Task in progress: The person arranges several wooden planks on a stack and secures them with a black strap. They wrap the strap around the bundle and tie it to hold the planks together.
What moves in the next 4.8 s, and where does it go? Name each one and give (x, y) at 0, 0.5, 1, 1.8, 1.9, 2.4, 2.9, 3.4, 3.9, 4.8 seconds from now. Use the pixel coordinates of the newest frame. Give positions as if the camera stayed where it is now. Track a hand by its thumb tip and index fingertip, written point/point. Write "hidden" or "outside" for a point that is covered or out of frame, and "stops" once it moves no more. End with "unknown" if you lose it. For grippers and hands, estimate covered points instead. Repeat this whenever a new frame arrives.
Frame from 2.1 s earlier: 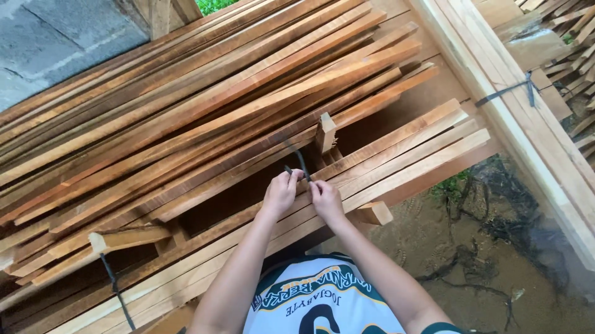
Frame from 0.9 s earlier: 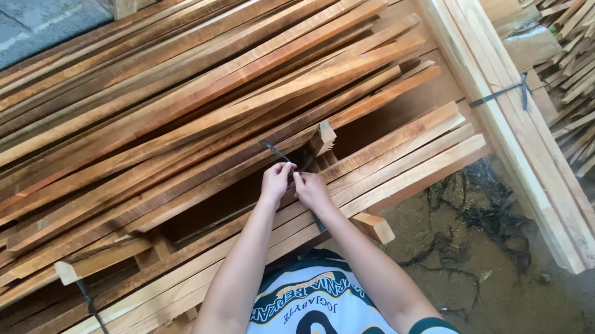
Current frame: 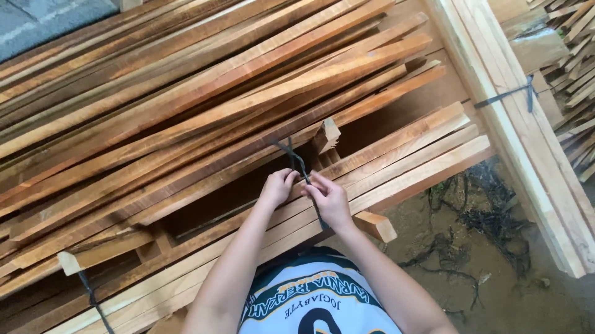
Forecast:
left hand: (296, 173)/(297, 174) (295, 182)/(298, 181) (299, 178)/(302, 179) (296, 177)/(293, 167) (296, 173)/(292, 170) (298, 174)/(300, 180) (304, 180)/(304, 182) (297, 178)/(297, 183) (297, 174)/(296, 182) (289, 162)/(295, 172)
right hand: (310, 186)/(311, 171) (302, 166)/(301, 164) (300, 181)/(302, 178) (301, 181)/(298, 186) (300, 181)/(298, 187) (305, 176)/(302, 179) (306, 177)/(308, 175) (306, 188)/(302, 184) (300, 191)/(299, 190) (297, 190)/(302, 196)

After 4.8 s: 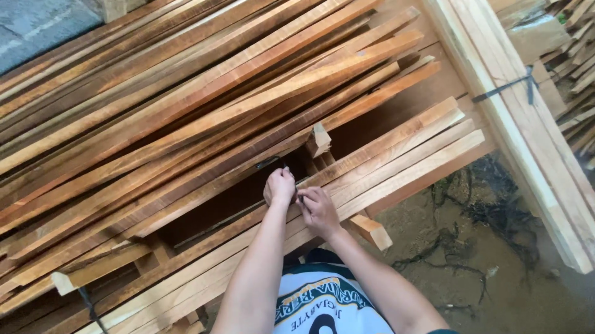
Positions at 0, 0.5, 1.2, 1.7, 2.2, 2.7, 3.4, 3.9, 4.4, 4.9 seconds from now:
black strap: (296, 193) (294, 187) (294, 183) (289, 183) (293, 184) (292, 191) (298, 191) (300, 192) (295, 190) (294, 195)
left hand: (284, 170)/(291, 180) (289, 177)/(291, 186) (290, 173)/(294, 178) (286, 171)/(289, 178) (289, 176)/(291, 180) (290, 174)/(291, 174) (297, 185)/(299, 186) (293, 171)/(299, 177) (288, 175)/(292, 177) (291, 178)/(293, 177)
right hand: (293, 201)/(298, 207) (298, 195)/(302, 195) (301, 197)/(301, 191) (296, 189)/(301, 190) (293, 190)/(300, 195) (292, 199)/(299, 201) (296, 199)/(299, 203) (295, 200)/(303, 202) (293, 206)/(299, 205) (292, 207)/(299, 208)

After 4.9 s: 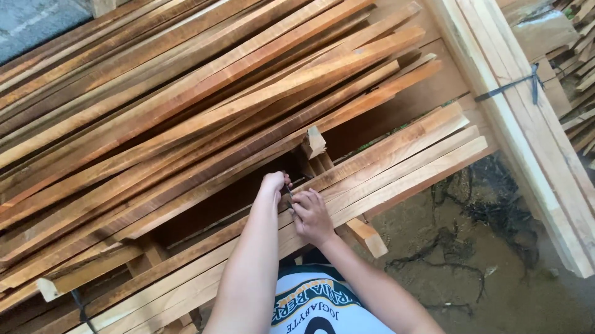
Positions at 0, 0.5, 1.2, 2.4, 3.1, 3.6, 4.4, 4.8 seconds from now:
black strap: (289, 196) (291, 185) (287, 173) (300, 188) (298, 186) (302, 189) (297, 185) (302, 183)
left hand: (287, 177)/(289, 176) (280, 172)/(286, 174) (285, 167)/(294, 172) (297, 189)/(295, 183) (295, 190)/(297, 188) (297, 188)/(298, 184) (293, 181)/(293, 183) (298, 182)/(298, 183)
right hand: (286, 209)/(293, 210) (287, 189)/(288, 195) (288, 183)/(288, 183) (295, 180)/(297, 188) (302, 190)/(301, 188) (294, 197)/(306, 196) (297, 197)/(307, 188) (299, 188)/(303, 189)

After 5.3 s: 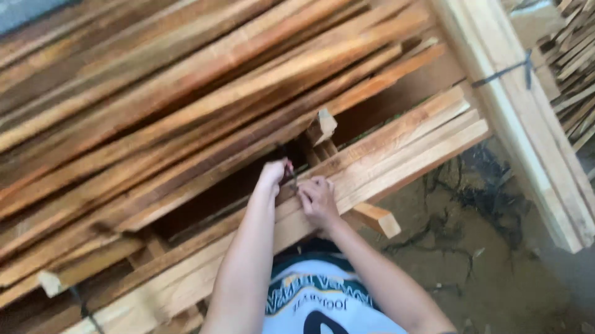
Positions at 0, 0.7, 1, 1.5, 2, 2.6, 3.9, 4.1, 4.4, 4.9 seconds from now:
left hand: (285, 161)/(292, 168) (293, 174)/(293, 173) (291, 181)/(292, 175) (294, 180)/(294, 176) (294, 181)/(294, 179) (297, 179)/(293, 180) (287, 160)/(288, 164) (288, 160)/(290, 163) (294, 164)/(294, 164) (300, 180)/(298, 180)
right hand: (296, 192)/(297, 197) (293, 180)/(293, 181) (293, 176)/(297, 181) (292, 182)/(300, 177) (297, 183)/(298, 180) (295, 185)/(296, 193) (295, 194)/(304, 201) (295, 194)/(304, 202) (294, 176)/(298, 173) (297, 162)/(298, 171)

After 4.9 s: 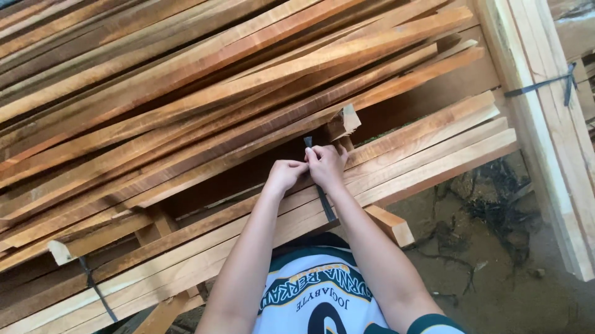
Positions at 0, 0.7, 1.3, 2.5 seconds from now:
left hand: (308, 166)/(307, 165) (309, 169)/(310, 166) (307, 171)/(308, 166) (234, 220)/(215, 206)
right hand: (307, 148)/(307, 157) (309, 150)/(309, 160) (309, 149)/(311, 152) (303, 199)/(299, 187)

